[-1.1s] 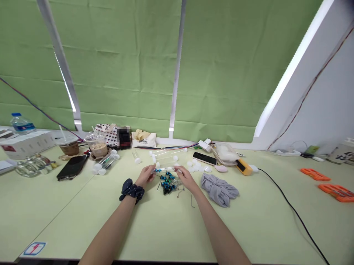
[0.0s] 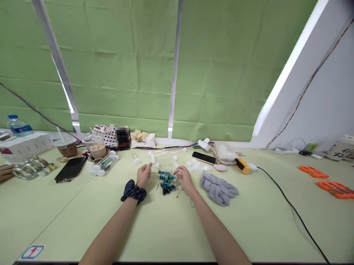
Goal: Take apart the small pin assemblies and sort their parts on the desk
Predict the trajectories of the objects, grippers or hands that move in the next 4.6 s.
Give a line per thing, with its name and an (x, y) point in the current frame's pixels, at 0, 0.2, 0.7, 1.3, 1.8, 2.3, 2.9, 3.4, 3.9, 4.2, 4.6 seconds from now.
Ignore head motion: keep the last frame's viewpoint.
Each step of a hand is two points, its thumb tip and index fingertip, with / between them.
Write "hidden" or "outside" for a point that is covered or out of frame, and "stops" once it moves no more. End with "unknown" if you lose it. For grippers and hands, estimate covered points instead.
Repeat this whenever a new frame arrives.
clear plastic tube with white end: (150, 167) (141, 164) (143, 162) (144, 160) (144, 160) (144, 160) (144, 160) (144, 160) hidden hidden hidden
clear plastic tube with white end: hidden hidden hidden hidden hidden (115, 166) (169, 170) (165, 171) (165, 171) (155, 167) (144, 165)
white tube cap: (178, 174) (180, 176) (186, 172) (192, 171) (193, 170) (193, 170) hidden hidden hidden hidden hidden
right hand: (178, 173)/(174, 175) (180, 176)/(176, 178) (182, 173)/(183, 169) (192, 174)/(191, 168) (191, 171)/(191, 169) (190, 167)/(189, 167) (180, 166)/(177, 169) (177, 170)/(177, 168) (175, 172)/(175, 170) (175, 173)/(172, 173) (178, 175)/(176, 176)

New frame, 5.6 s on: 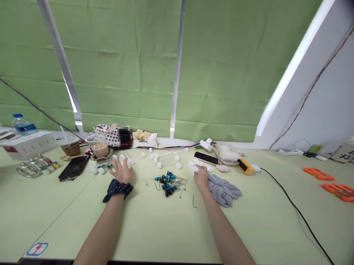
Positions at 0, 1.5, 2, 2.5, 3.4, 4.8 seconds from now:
clear plastic tube with white end: hidden (171, 171) (167, 172) (157, 168) (145, 159) (138, 160)
white tube cap: hidden (182, 171) (179, 171) (180, 173) (184, 175) (200, 170)
left hand: (132, 167)/(129, 159) (166, 176)/(166, 171) (159, 167)/(159, 171) (160, 169)/(157, 170) (152, 162)/(147, 157) (114, 165)/(108, 167)
right hand: (196, 172)/(195, 165) (182, 167)/(182, 173) (179, 176)/(180, 168) (178, 173)/(176, 172) (181, 176)/(181, 177) (200, 169)/(200, 168)

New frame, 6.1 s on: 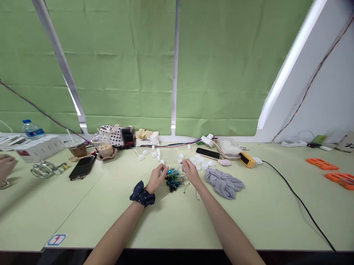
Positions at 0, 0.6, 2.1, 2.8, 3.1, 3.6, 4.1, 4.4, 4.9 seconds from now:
clear plastic tube with white end: (174, 166) (172, 171) (133, 158) hidden hidden hidden hidden hidden hidden
white tube cap: (183, 164) (182, 168) (195, 162) hidden hidden hidden hidden hidden hidden
bunch of blue metal pins: hidden hidden hidden (162, 175) (162, 175) (163, 170) (166, 167) (165, 170) (169, 173)
left hand: (168, 168)/(167, 171) (165, 169)/(161, 173) (137, 160)/(131, 156) (154, 158)/(152, 156) (158, 176)/(158, 175) (162, 172)/(160, 173) (165, 169)/(168, 166) (168, 172)/(169, 169) (172, 175)/(171, 174)
right hand: (184, 162)/(181, 165) (179, 167)/(178, 167) (191, 161)/(191, 158) (179, 167)/(178, 170) (179, 168)/(176, 169) (174, 169)/(170, 169) (164, 181)/(161, 177) (165, 181)/(163, 179) (172, 171)/(172, 172)

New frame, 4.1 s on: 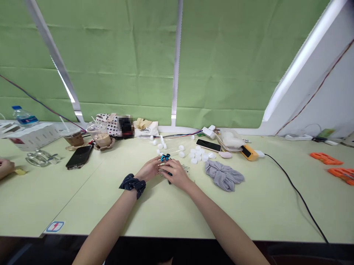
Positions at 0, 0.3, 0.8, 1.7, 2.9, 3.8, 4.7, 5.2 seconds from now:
bunch of blue metal pins: (164, 159) (163, 162) (167, 165) stops
left hand: (163, 161)/(167, 158) (167, 163)/(168, 161) (170, 167)/(170, 166) (171, 169)/(172, 171) stops
right hand: (162, 172)/(159, 168) (163, 173)/(161, 170) (170, 163)/(170, 164) (171, 167)/(169, 162) stops

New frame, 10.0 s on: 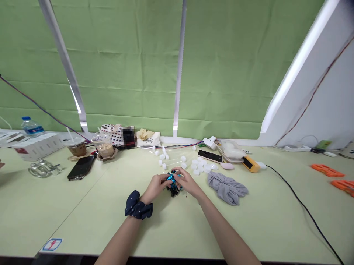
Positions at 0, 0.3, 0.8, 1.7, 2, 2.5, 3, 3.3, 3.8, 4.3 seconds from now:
bunch of blue metal pins: (171, 178) (171, 178) (171, 179) (171, 178) (171, 179) (173, 180) (171, 178) (171, 177) (172, 178) (173, 185)
right hand: (174, 176)/(172, 173) (173, 178)/(171, 175) (174, 175)/(174, 175) (174, 178)/(173, 176) (175, 174)/(174, 176) (175, 174)/(177, 174) (175, 178)/(174, 178) (175, 177)/(175, 178) (177, 179)/(176, 180) (175, 184)/(177, 185)

